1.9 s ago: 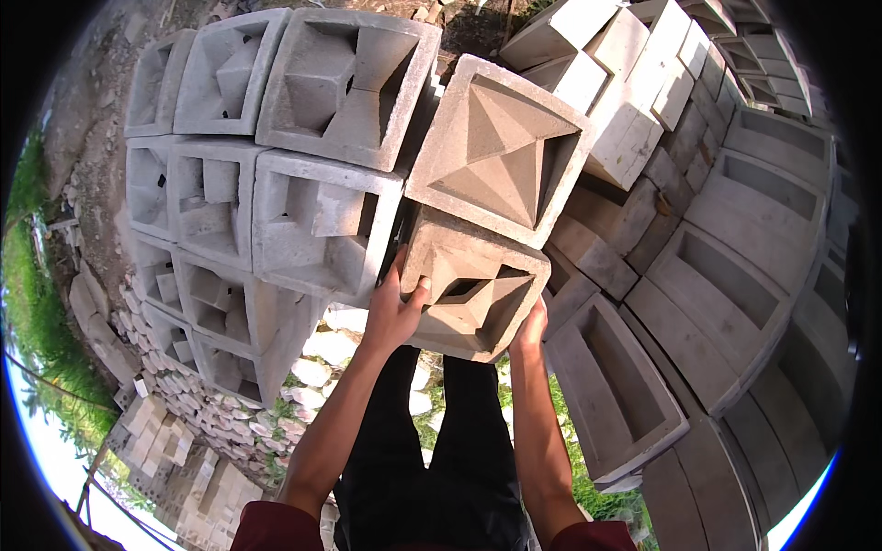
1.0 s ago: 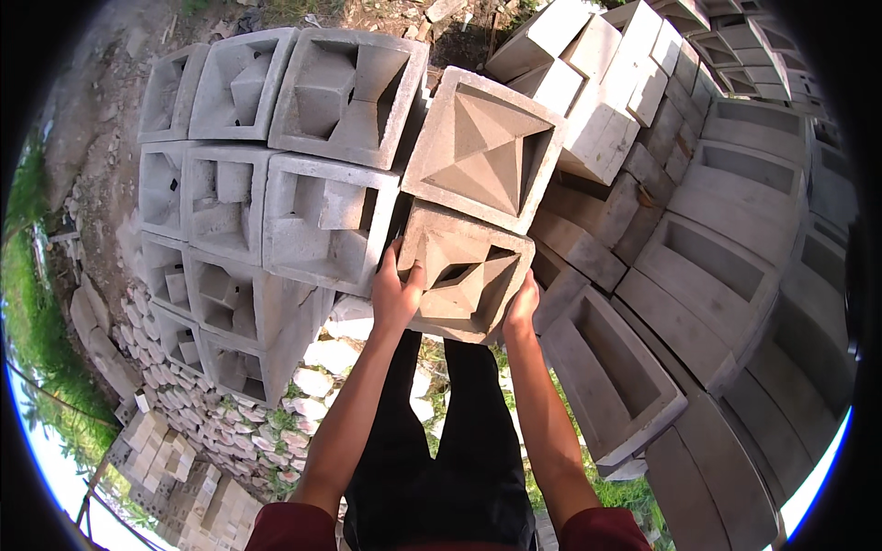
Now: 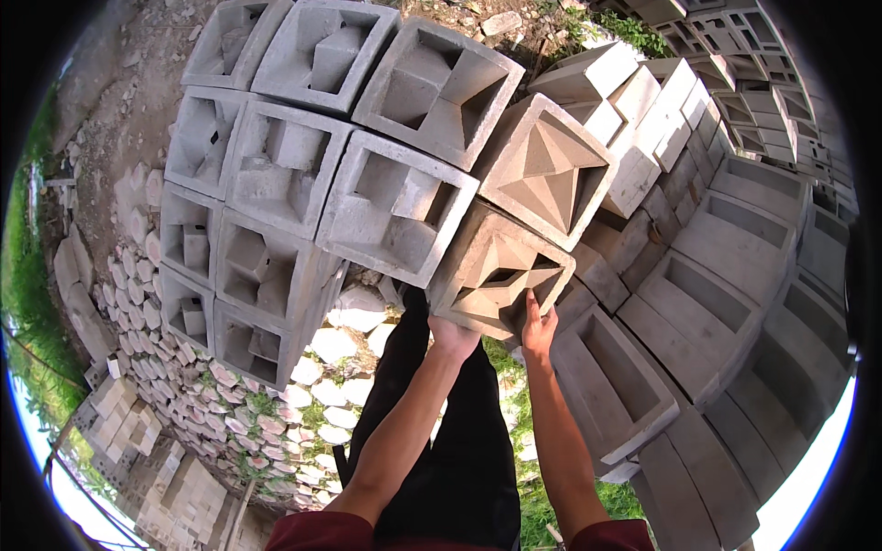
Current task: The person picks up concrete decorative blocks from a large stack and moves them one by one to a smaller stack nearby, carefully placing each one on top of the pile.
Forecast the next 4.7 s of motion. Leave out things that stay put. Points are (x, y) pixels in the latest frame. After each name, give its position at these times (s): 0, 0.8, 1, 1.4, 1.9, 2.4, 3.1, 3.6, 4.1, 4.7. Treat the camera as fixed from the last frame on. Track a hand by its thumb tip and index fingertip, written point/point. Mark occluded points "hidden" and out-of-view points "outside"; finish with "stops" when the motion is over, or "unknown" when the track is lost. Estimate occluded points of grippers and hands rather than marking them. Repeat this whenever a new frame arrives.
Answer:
tan concrete block with diamond opening: (502, 274) (500, 287) (497, 309) (497, 309) (497, 309) (497, 309) hidden hidden hidden hidden
left hand: (445, 288)/(464, 272) (425, 283)/(458, 271) (417, 297)/(433, 292) (316, 444)/(350, 405) (300, 524)/(303, 507) outside/(314, 540) (349, 550)/(345, 541) outside outside outside
right hand: (534, 296)/(531, 290) (552, 293)/(532, 289) (566, 304)/(551, 292) (555, 374)/(536, 364) (356, 437)/(361, 425) (285, 516)/(292, 509) (303, 539)/(306, 532) (295, 550)/(297, 544) outside/(311, 549) outside

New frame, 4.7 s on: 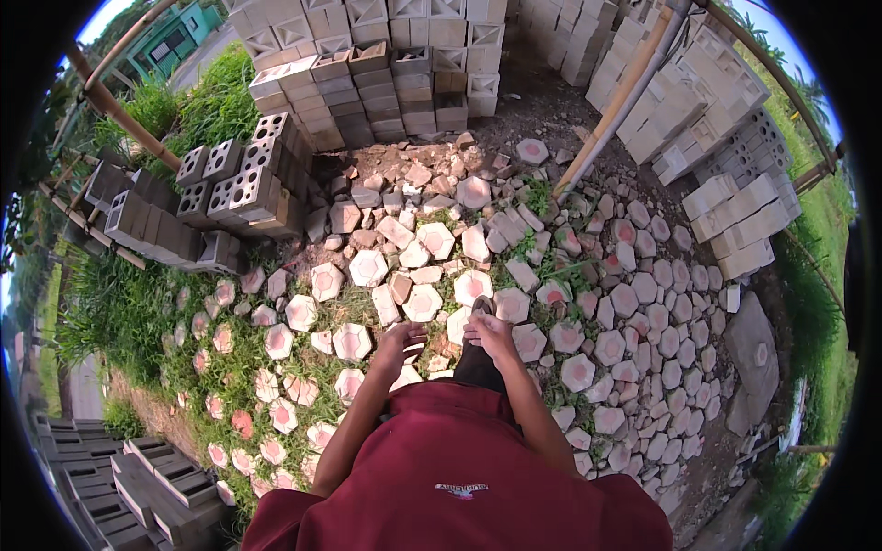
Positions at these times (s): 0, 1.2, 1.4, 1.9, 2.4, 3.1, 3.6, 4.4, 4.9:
gray concrete block with star pattern: (449, 85) (449, 85) (449, 85) (449, 85) (449, 85) (448, 96) (433, 68) (434, 83) (428, 102)
left hand: (407, 322)/(420, 325) (427, 160)/(434, 164) (414, 145)/(421, 148) (426, 114)/(432, 117) (439, 127)/(442, 127) (436, 139)/(438, 142) (432, 130)/(442, 134) (417, 112)/(428, 112) (424, 139)/(427, 140)
right hand: (475, 316)/(470, 321) (481, 164)/(482, 171) (460, 136)/(461, 142) (447, 98)/(448, 101) (459, 117)/(456, 115) (448, 115)/(449, 114) (455, 76)/(454, 80) (453, 79)/(451, 94) (435, 87)/(434, 101)

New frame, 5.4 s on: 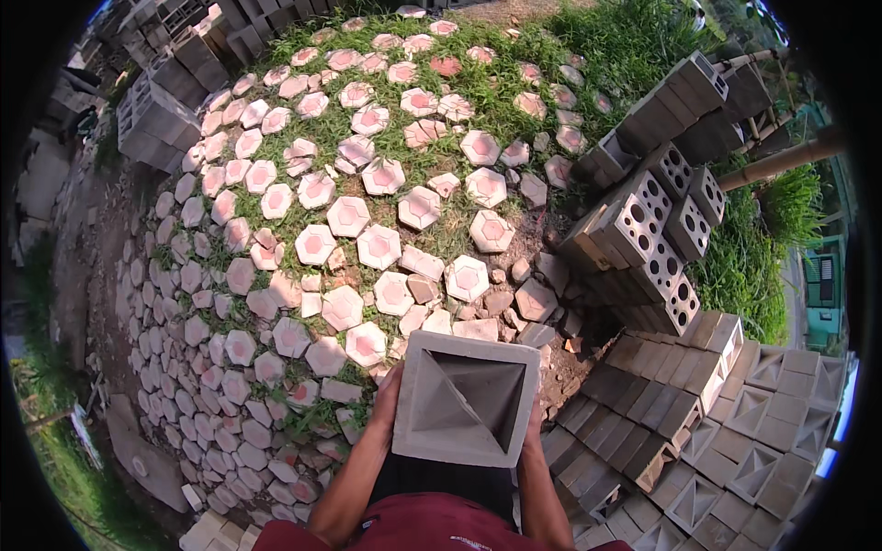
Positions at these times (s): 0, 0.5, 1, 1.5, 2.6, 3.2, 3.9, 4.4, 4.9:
gray concrete block with star pattern: (466, 401) (321, 324) (218, 149) (186, 96) (150, 47) (151, 37) (127, 59) (116, 77) (114, 95)
left hand: (399, 366)/(416, 363) (254, 341)/(282, 327) (177, 203)/(200, 186) (159, 130)/(173, 128) (135, 75)/(147, 71) (133, 63)/(143, 61) (114, 86)/(121, 81) (108, 104)/(117, 97) (111, 117)/(116, 112)
right hand: (538, 388)/(513, 378) (387, 251)/(371, 274) (264, 88)/(260, 118) (226, 53)/(221, 76) (169, 22)/(169, 35) (167, 21)/(166, 32) (138, 45)/(138, 54) (121, 64)/(125, 72) (116, 87)/(124, 91)

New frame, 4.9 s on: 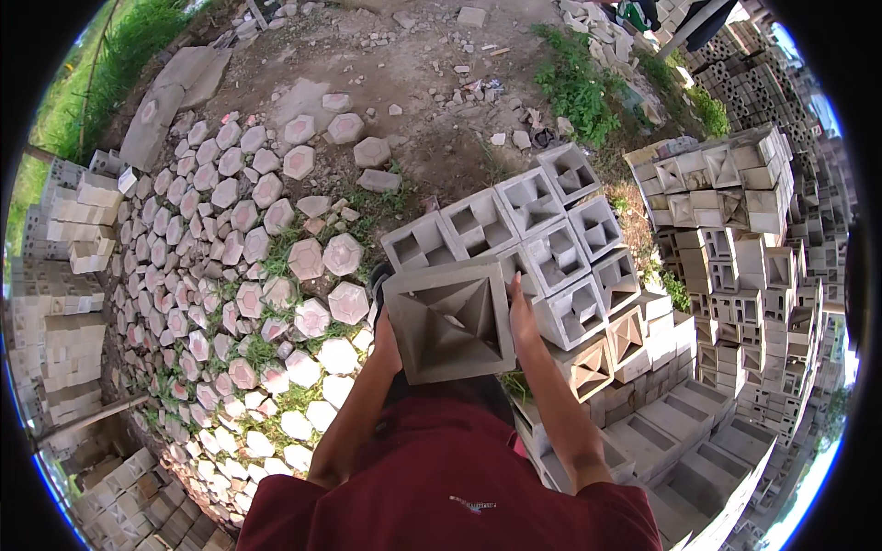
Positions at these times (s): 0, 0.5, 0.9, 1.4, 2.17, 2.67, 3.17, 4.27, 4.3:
gray concrete block with star pattern: (451, 321) (429, 268) (423, 256) (421, 248) (423, 247) (425, 253) (423, 254) hidden hidden
left hand: (390, 299)/(418, 296) (384, 265)/(399, 266) (380, 273)/(393, 272) (384, 270)/(394, 268) (384, 270)/(395, 266) (384, 259)/(396, 262) (381, 337)/(385, 329) (261, 497)/(264, 491) (262, 501)/(266, 495)
right hand: (518, 278)/(504, 285) (485, 252)/(474, 265) (470, 232)/(465, 244) (461, 224)/(455, 242) (465, 224)/(462, 236) (469, 220)/(472, 231) (437, 336)/(440, 331) (255, 458)/(257, 453) (255, 464)/(258, 459)

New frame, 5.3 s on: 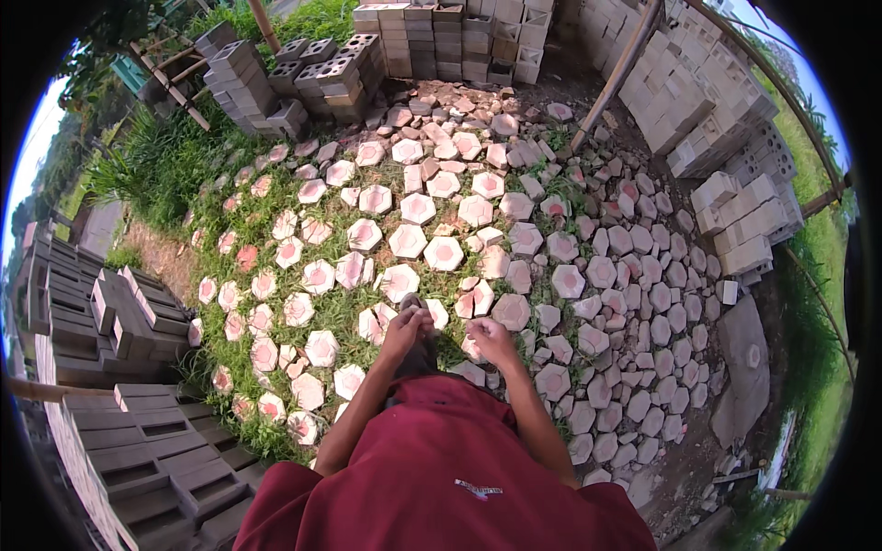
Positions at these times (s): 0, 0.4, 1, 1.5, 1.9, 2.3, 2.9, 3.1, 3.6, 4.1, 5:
left hand: (421, 311)/(429, 312) (410, 200)/(417, 206) (403, 154)/(409, 161) (417, 94)/(423, 101) (426, 54)/(432, 60) (422, 42)/(427, 48) (462, 51)/(465, 56) (476, 46)/(479, 51) (481, 61)/(484, 65) (484, 78)/(483, 81) (489, 77)/(491, 84)
right hand: (471, 327)/(469, 326) (471, 229)/(469, 236) (450, 151)/(452, 159) (454, 93)/(457, 101) (464, 67)/(466, 74) (465, 51)/(466, 57) (491, 54)/(492, 60) (496, 53)/(498, 57) (494, 52)/(496, 55) (498, 76)/(498, 74) (503, 65)/(503, 65)

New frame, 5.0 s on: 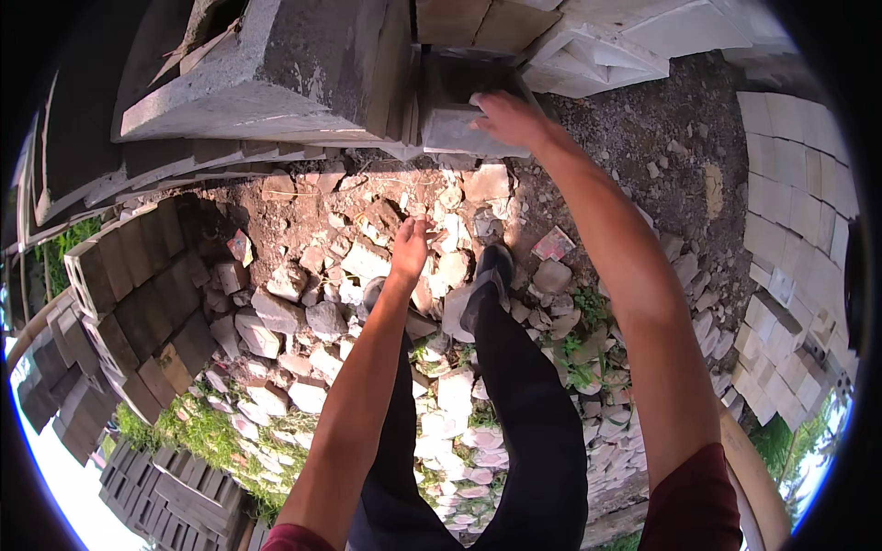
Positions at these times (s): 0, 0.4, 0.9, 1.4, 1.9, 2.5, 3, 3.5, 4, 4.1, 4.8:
dark gray concrete block with star pattern: (469, 105) (458, 268) (477, 435) (498, 495) outside outside outside outside outside outside outside
left hand: (422, 214)/(430, 218) (390, 254)/(418, 248) (436, 362)/(468, 373) (505, 470)/(499, 456) outside outside outside outside outside outside outside
right hand: (475, 122)/(477, 105) (484, 334)/(509, 294) (565, 453)/(548, 433) (549, 514)/(528, 495) outside outside outside outside outside outside outside

